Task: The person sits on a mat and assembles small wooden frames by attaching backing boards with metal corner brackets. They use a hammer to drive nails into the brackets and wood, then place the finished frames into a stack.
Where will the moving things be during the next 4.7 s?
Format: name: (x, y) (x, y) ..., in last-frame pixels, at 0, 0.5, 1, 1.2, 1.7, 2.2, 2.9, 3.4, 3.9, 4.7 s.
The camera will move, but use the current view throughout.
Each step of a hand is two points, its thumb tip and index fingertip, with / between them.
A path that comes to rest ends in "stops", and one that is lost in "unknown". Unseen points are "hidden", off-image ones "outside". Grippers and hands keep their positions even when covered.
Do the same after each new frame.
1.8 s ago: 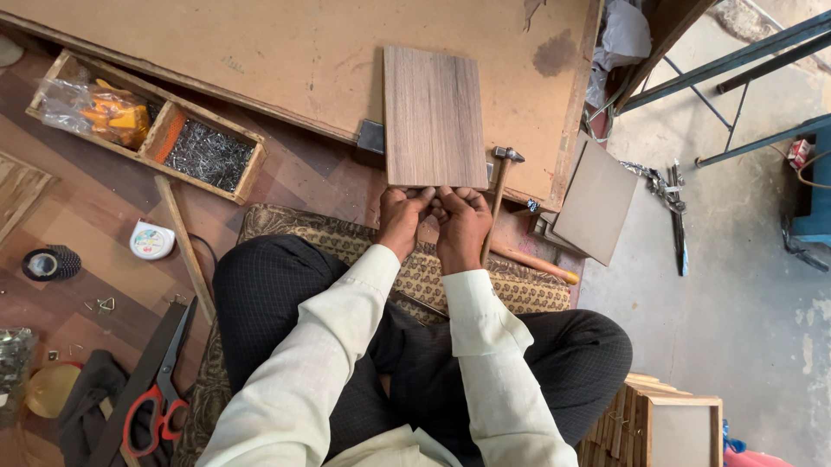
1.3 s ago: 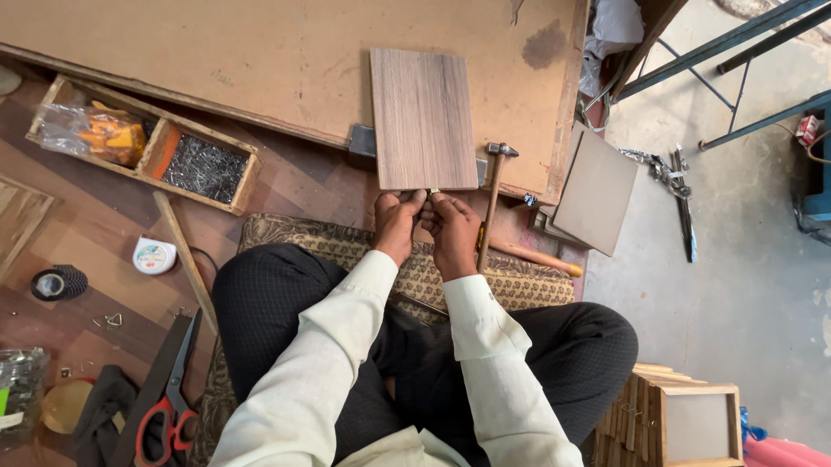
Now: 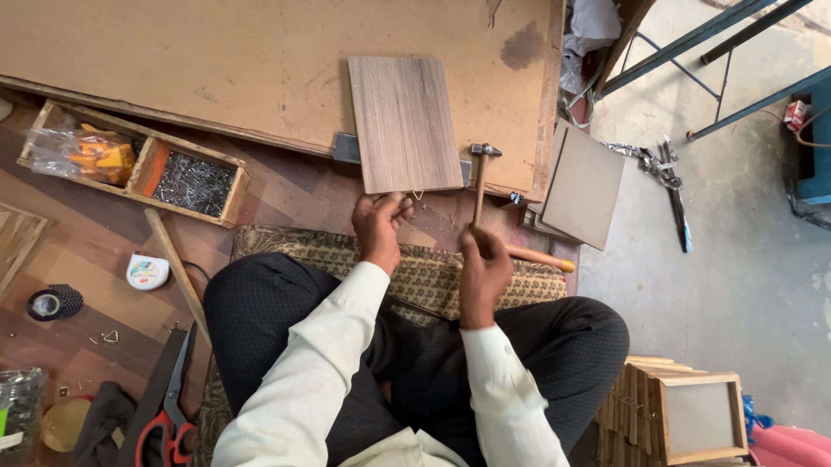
wooden frame with grey-brown woodgrain backing: (404, 125) (401, 93) stops
hammer with long plain wooden handle: (478, 208) (477, 208) (472, 206) (472, 207) (471, 208) (471, 208) (472, 207) (471, 213) (439, 213) (459, 198)
small triangular metal hanger bracket: (418, 195) (418, 195) (418, 195) (418, 195) (418, 195) (418, 195) (401, 163) stops
left hand: (396, 193)/(394, 191) (363, 148)/(365, 169) (226, 189)/(224, 166) (219, 180)/(216, 160) (210, 157)/(201, 159) (276, 147)/(276, 141) (397, 142)/(399, 140) (399, 146)/(399, 147) (398, 152)/(402, 149) (398, 145)/(395, 145)
right hand: (463, 237)/(473, 229) (455, 259)/(459, 250) (450, 249)/(452, 248) (449, 246)/(449, 245) (449, 245)/(449, 245) (455, 245)/(454, 250) (454, 249)/(454, 254) (466, 253)/(450, 256) (447, 270)/(454, 256) (463, 270)/(466, 253)

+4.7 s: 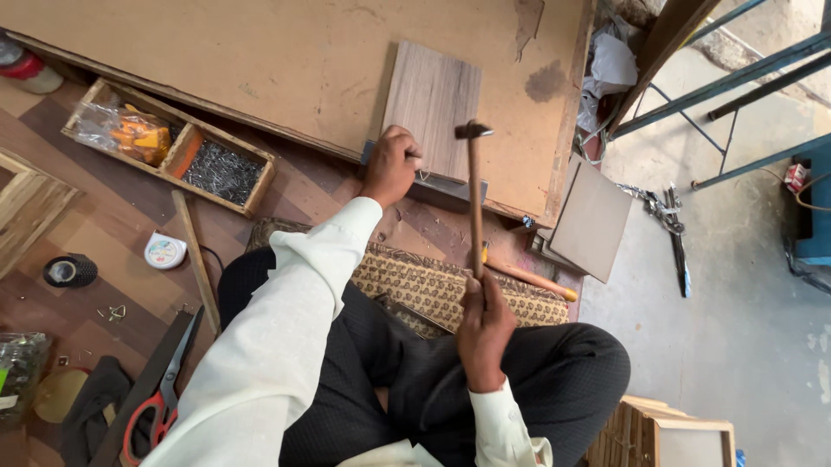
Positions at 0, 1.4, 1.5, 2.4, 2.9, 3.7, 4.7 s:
wooden frame with grey-brown woodgrain backing: (431, 110) (431, 111) (431, 111) (529, 207) (620, 315) outside outside
hammer with long plain wooden handle: (475, 214) (487, 232) (480, 234) hidden hidden (486, 262) (486, 262)
left hand: (420, 159)/(418, 159) (395, 151)/(396, 133) (383, 150)/(376, 134) (419, 203)/(429, 187) (566, 318)/(571, 313) (577, 397)/(582, 390) (570, 387)/(581, 377)
right hand: (471, 284)/(475, 269) (478, 278)/(466, 279) (475, 280)/(461, 280) (511, 273)/(492, 278) (586, 353)/(612, 336) outside/(656, 464) (589, 277)/(604, 283)

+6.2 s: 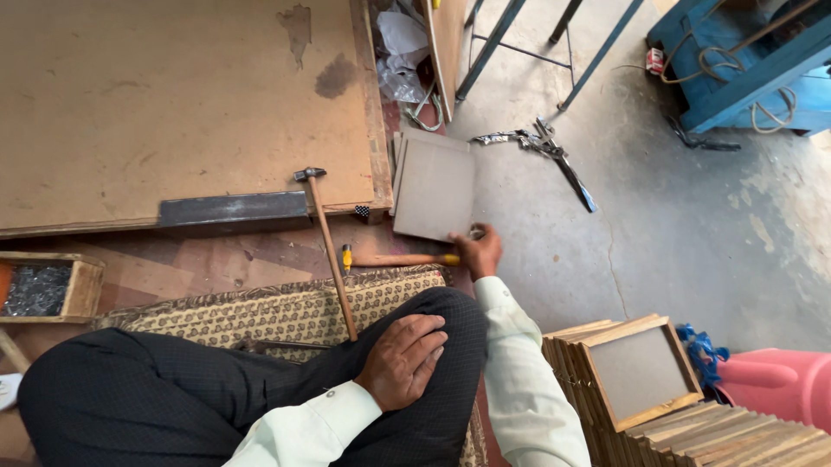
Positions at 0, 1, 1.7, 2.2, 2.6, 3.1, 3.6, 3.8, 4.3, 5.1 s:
backing board with grey side and light woodgrain side: (435, 189) (446, 151) (312, 191) (317, 198) (342, 155) (379, 157) (380, 135) (354, 108) (184, 154) (203, 161)
open light wooden frame: hidden hidden outside outside outside (189, 168) (192, 164) (193, 169) hidden hidden
left hand: (439, 351)/(443, 337) (443, 346)/(443, 329) outside outside outside (163, 197)/(161, 190) (221, 218)/(231, 197) (206, 220)/(219, 203) (147, 195)/(146, 177) (175, 213)/(165, 192)
right hand: (454, 236)/(474, 227) (496, 212)/(495, 210) (348, 181)/(347, 177) (380, 183)/(376, 182) (427, 188)/(424, 189) (444, 199)/(442, 201) (438, 194)/(435, 194) (418, 184)/(417, 182) (281, 197)/(273, 186) (293, 205)/(292, 197)

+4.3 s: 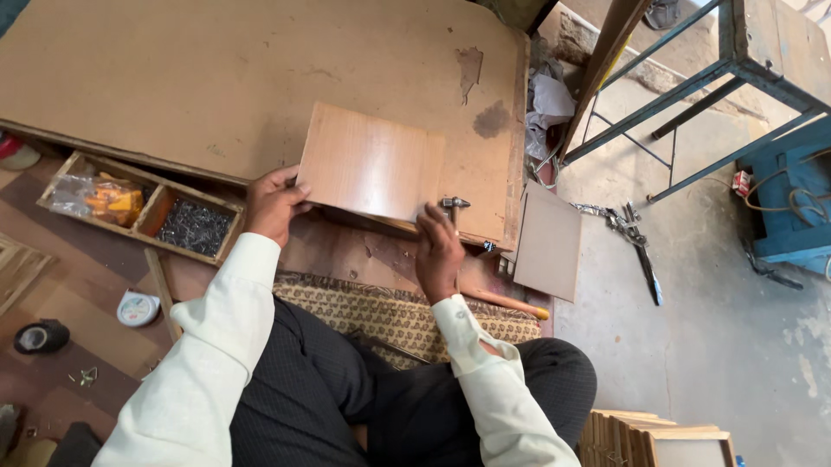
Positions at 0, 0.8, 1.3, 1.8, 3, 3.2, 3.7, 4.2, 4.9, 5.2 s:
hammer with long plain wooden handle: (453, 221) (453, 221) (453, 221) (453, 221) (453, 221) (453, 221) (453, 221) (453, 221) (453, 221) (462, 256)
left hand: (308, 182)/(309, 165) (317, 201)/(316, 181) (323, 203)/(323, 184) (322, 203)/(324, 183) (228, 208)/(222, 208) (210, 236)/(218, 224) (208, 234)/(215, 228) (216, 203)/(218, 199) (418, 212)/(420, 211) (418, 211)/(419, 212)
right hand: (424, 221)/(422, 210) (422, 228)/(424, 222) (431, 222)/(432, 214) (433, 223)/(433, 216) (422, 238)/(426, 216) (415, 243)/(428, 213) (409, 248)/(429, 213) (413, 249)/(428, 212) (429, 242)/(440, 217) (447, 289)/(448, 282)

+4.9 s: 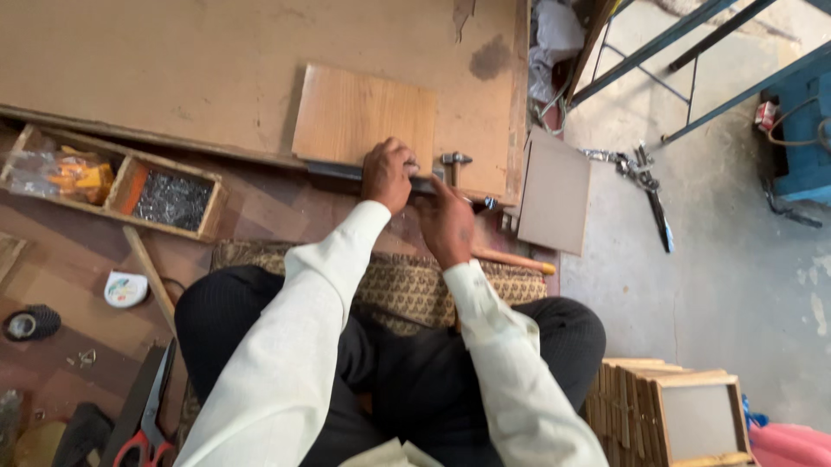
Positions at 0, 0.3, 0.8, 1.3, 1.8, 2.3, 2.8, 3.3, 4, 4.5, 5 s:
hammer with long plain wooden handle: (456, 179) (456, 226) (429, 230) (440, 214) (439, 216) (431, 220) (420, 227) (425, 233) (396, 226) (408, 226) (403, 226)
backing board with grey side and light woodgrain side: (365, 121) (366, 120) (365, 118) (365, 119) (363, 121) (364, 119) (365, 118) (363, 120) (394, 123) stops
left hand: (412, 168)/(415, 167) (413, 168)/(414, 168) (414, 172)/(417, 171) (411, 171)/(415, 171) (402, 165)/(400, 163) (400, 166)/(404, 166) (400, 168)/(403, 168) (306, 158)/(308, 138) (324, 159)/(312, 125) (185, 207)/(193, 194) (172, 176)/(173, 174)
right hand: (426, 201)/(436, 172) (448, 249)/(449, 242) (436, 283)/(438, 273) (449, 283)/(459, 265) (448, 278)/(456, 260) (443, 279)/(448, 265) (438, 284)/(445, 263) (434, 274)/(442, 264) (412, 270)/(418, 257) stops

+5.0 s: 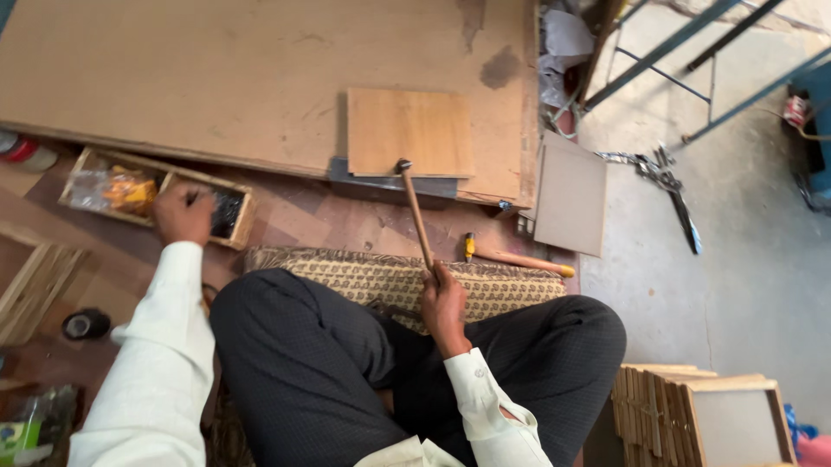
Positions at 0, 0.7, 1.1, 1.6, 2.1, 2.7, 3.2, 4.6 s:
hammer with long plain wooden handle: (418, 223) (419, 224) (419, 225) (410, 219) (420, 221) (416, 219) (438, 214) (466, 276)
backing board with grey side and light woodgrain side: (409, 132) (410, 132) (411, 132) (411, 132) (411, 132) (412, 132) (411, 131) (388, 157)
left hand: (209, 189)/(210, 187) (374, 169)/(376, 167) (375, 172)/(380, 168) (379, 171)/(381, 171) (377, 170)/(380, 166) (361, 159)/(356, 161) (358, 158)/(353, 159) (329, 161)/(314, 156)
right hand: (426, 271)/(432, 261) (428, 273)/(433, 264) (427, 273)/(435, 264) (427, 267)/(434, 252) (433, 269)/(437, 259) (435, 268)/(439, 259) (447, 270)/(454, 256) (495, 199)/(498, 186)

